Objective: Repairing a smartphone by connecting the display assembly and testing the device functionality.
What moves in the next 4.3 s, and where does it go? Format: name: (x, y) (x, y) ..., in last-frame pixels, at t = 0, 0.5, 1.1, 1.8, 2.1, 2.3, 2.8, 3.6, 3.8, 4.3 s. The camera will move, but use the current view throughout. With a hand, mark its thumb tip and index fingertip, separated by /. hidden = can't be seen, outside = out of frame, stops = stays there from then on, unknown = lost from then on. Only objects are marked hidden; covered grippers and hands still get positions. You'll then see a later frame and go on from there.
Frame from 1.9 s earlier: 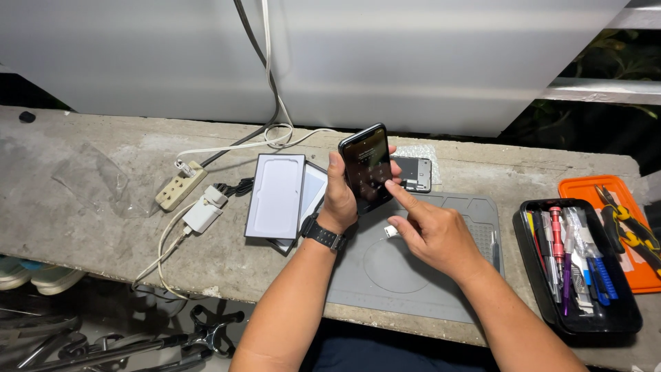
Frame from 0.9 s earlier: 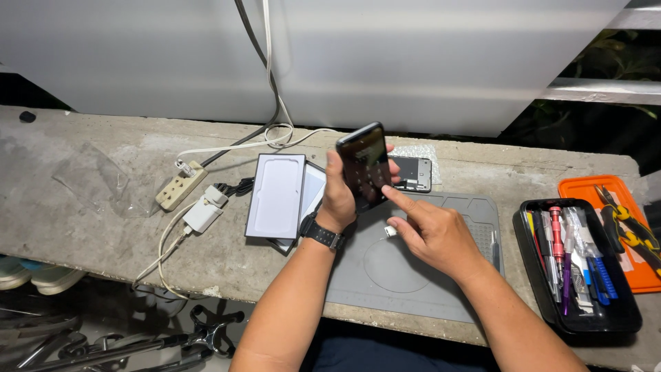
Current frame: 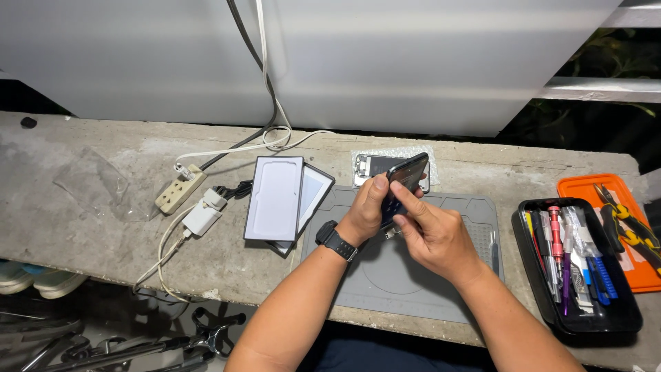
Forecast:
black smartphone: (403, 188) (387, 179) (363, 169) (395, 182) (396, 182) (397, 183) (396, 183) (373, 172) (360, 165) (375, 173)
left hand: (384, 175)/(418, 193) (361, 161)/(411, 170) (327, 151)/(390, 148) (368, 161)/(415, 170) (375, 172)/(413, 167) (380, 171)/(415, 166) (377, 167)/(415, 166) (342, 155)/(398, 155) (322, 148)/(384, 144) (348, 157)/(397, 152)
right hand: (399, 217)/(393, 188) (388, 221)/(376, 193) (396, 213)/(385, 187) (388, 224)/(378, 197) (416, 197)/(415, 164) (403, 205)/(404, 169) (415, 198)/(415, 164) (382, 226)/(367, 202) (384, 224)/(369, 203) (392, 207)/(386, 174)

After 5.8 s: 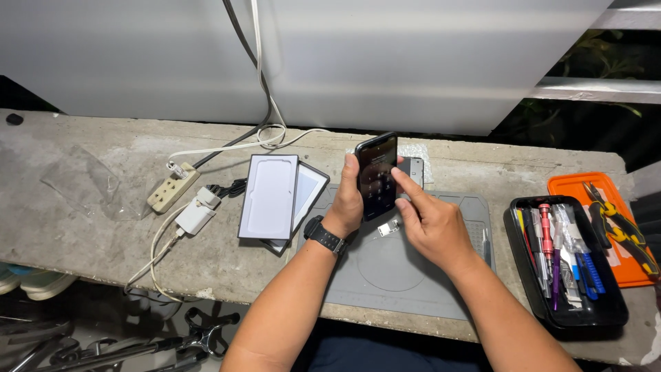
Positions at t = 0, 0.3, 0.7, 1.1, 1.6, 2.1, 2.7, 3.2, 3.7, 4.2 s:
black smartphone: (377, 176) (369, 170) (361, 166) (352, 161) (354, 164) (363, 166) (363, 169) (376, 176) (375, 176) (362, 168)
left hand: (351, 157)/(399, 158) (336, 153)/(392, 153) (326, 149)/(384, 147) (316, 146)/(374, 140) (319, 146)/(378, 142) (330, 150)/(385, 149) (330, 151)/(389, 151) (346, 154)/(404, 160) (344, 152)/(400, 158) (329, 148)/(387, 148)
right hand: (405, 202)/(395, 174) (380, 219)/(366, 195) (375, 224)/(359, 198) (369, 232)/(354, 204) (388, 213)/(377, 188) (377, 226)/(365, 197) (404, 201)/(402, 184) (396, 208)/(404, 170) (394, 209)/(401, 168) (389, 215)/(378, 197)

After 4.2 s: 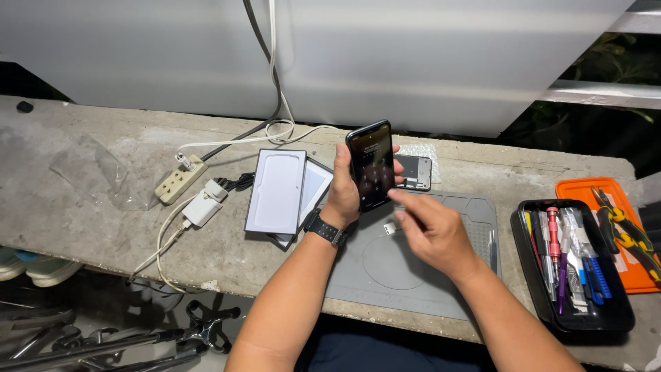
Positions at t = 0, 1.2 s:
black smartphone: (372, 165) (386, 173)
left hand: (340, 145)/(397, 147) (364, 153)/(407, 156)
right hand: (397, 213)/(387, 195) (405, 212)/(403, 176)

